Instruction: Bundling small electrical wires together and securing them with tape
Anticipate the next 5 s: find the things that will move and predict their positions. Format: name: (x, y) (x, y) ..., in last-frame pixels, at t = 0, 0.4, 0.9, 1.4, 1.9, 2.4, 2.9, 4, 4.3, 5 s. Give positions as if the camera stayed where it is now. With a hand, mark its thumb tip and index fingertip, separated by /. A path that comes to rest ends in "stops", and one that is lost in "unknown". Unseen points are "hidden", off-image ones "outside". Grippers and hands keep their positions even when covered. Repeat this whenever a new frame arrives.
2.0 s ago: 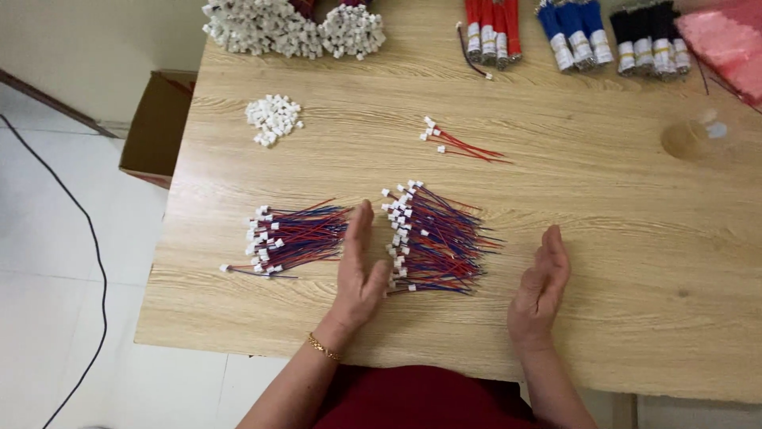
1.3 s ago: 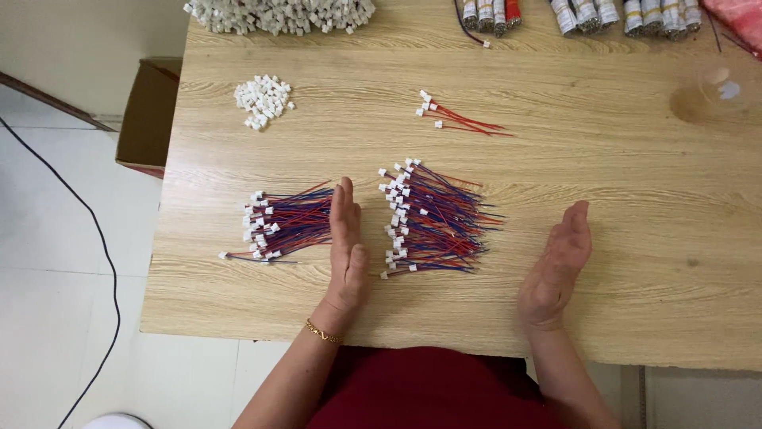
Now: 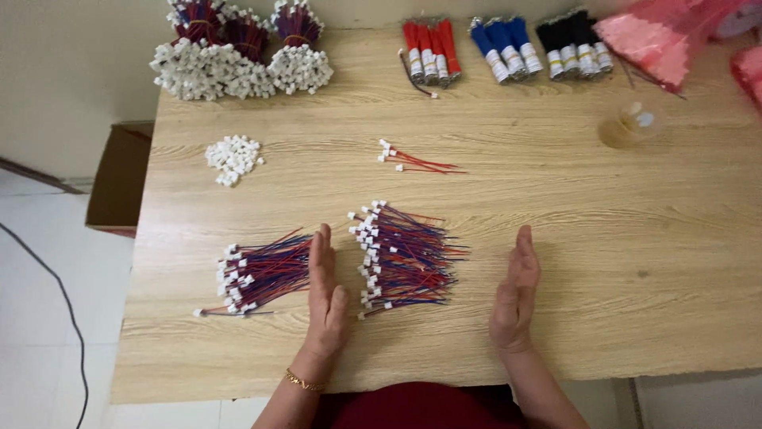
left hand: (341, 287)/(318, 234) (341, 290)/(318, 235) (347, 286)/(318, 232) (352, 280)/(318, 228) (353, 279)/(322, 229) (355, 279)/(325, 230) (353, 279)/(324, 230) (352, 279)/(323, 231) (329, 284)/(307, 243) (365, 310)/(343, 272)
right hand: (508, 280)/(528, 239) (503, 277)/(523, 239) (456, 249)/(476, 216) (402, 248)/(410, 226) (437, 210)/(431, 211) (439, 209)/(431, 211) (431, 213)/(429, 210) (408, 245)/(417, 221) (412, 247)/(422, 232) (405, 273)/(419, 217)

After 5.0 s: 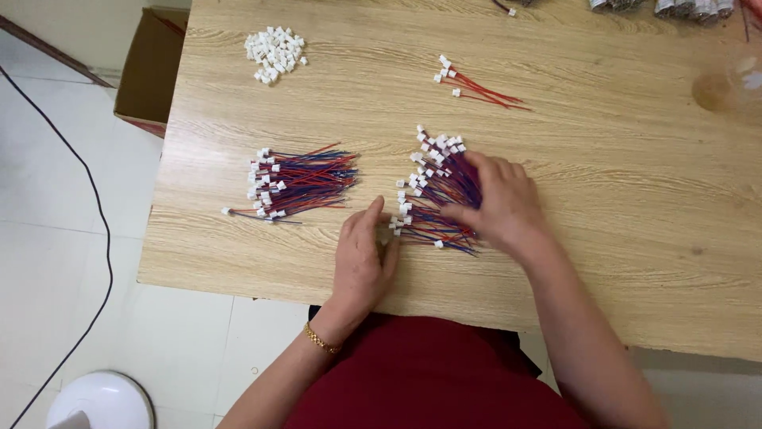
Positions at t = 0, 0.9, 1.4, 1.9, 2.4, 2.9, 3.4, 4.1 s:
left hand: (393, 241)/(379, 198) (390, 235)/(380, 199) (391, 231)/(391, 212) (392, 228)/(397, 219) (393, 230)/(398, 223) (391, 231)/(396, 224) (386, 227)/(393, 219) (386, 238)/(392, 235)
right hand: (442, 211)/(468, 154) (480, 175)/(482, 159) (477, 176)/(477, 161) (474, 177)/(476, 162) (478, 182)/(481, 165) (446, 232)/(452, 226) (454, 228)/(460, 218) (464, 225)/(476, 200)

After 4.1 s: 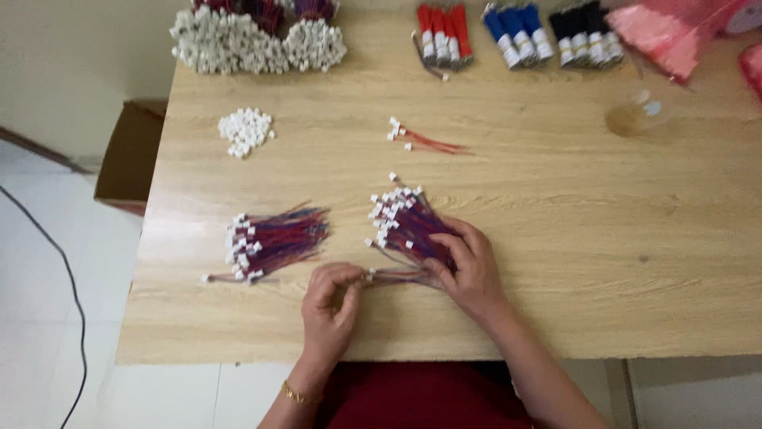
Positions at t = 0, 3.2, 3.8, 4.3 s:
loose pile of red and blue wires with white connectors: (411, 229) (416, 247) stops
left hand: (355, 281)/(359, 278) (377, 271)/(357, 245) (404, 196)/(415, 169) (408, 158)/(404, 151)
right hand: (427, 260)/(433, 236) (673, 68)/(690, 75) (418, 228)/(406, 219) (454, 181)/(450, 177)

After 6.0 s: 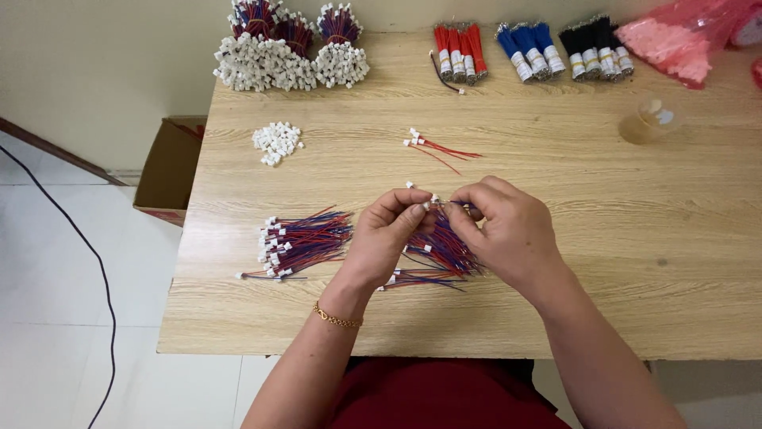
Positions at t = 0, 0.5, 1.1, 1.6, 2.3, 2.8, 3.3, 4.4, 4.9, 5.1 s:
pink plastic bag: (679, 38) (679, 38) (679, 38) (679, 38) (679, 38) (679, 38) (679, 38) (702, 16) outside outside
single red wire with white connector: (433, 156) (433, 156) (433, 156) (435, 154) (427, 177) (437, 198) (437, 198) (403, 182) stops
single blue wire: hidden hidden hidden (466, 173) (449, 183) (446, 195) (445, 196) (423, 188) stops
left hand: (420, 207)/(427, 197) (417, 210)/(425, 201) (417, 205)/(420, 196) (412, 146)/(408, 134) (408, 170)/(409, 163) (421, 192)/(428, 183) (421, 193)/(428, 184) unknown
right hand: (449, 204)/(452, 204) (444, 210)/(447, 210) (454, 185)/(448, 189) (470, 166)/(469, 166) (454, 181)/(454, 180) (445, 193)/(449, 194) (446, 193)/(450, 196) (726, 7)/outside outside outside

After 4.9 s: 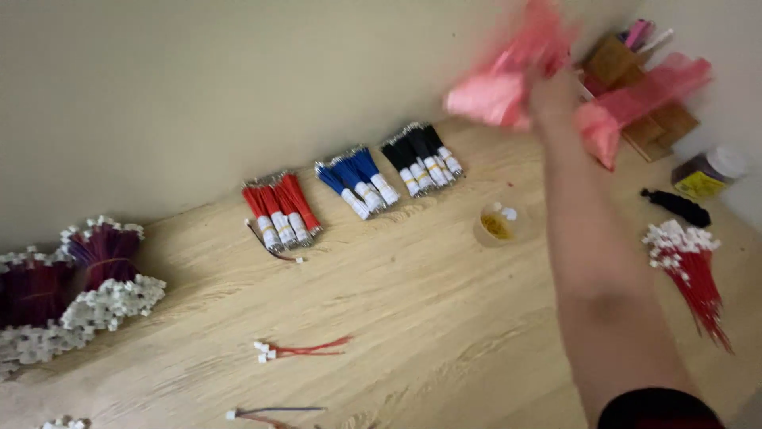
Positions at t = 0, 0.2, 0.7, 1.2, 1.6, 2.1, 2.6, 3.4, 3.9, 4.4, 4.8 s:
small bunch of red wires with white connectors: (300, 350) (300, 350) (300, 350) (300, 350) (286, 357) (349, 320) (417, 312) (415, 300) (403, 284) (444, 241) (457, 257)
pink plastic bag: (512, 74) (553, 23) (500, 144) stops
right hand: (542, 53)/(539, 66) outside/(617, 1) (493, 172)/(495, 169) outside (308, 386)/(299, 372) (356, 330)/(369, 323) (436, 314)/(443, 313) (427, 305)/(434, 300) (402, 292)/(415, 285) (447, 246)/(455, 244) outside

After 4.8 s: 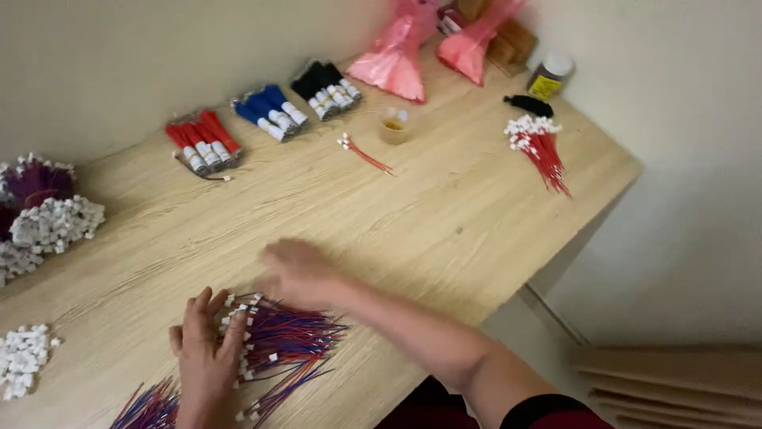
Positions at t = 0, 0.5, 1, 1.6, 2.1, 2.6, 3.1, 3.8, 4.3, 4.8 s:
loose pile of red and blue wires with white connectors: (283, 340) (277, 343) (268, 336) (272, 321) (278, 300) (280, 302) (291, 291) (279, 294) (276, 296) (281, 281)
left hand: (241, 316)/(214, 291) (213, 346)/(186, 322) (219, 385)/(191, 353) (293, 393)/(259, 366) (292, 394)/(257, 370) (278, 399)/(233, 370) (272, 402)/(225, 374) (258, 414)/(209, 377) stops
right hand: (249, 286)/(276, 280) (280, 335)/(279, 292) (285, 358)/(281, 304) (281, 313)/(284, 299) (296, 270)/(295, 265) (298, 311)/(295, 268) (316, 255)/(319, 254) (285, 320)/(287, 309) (285, 327)/(279, 308) (287, 294)/(299, 286)

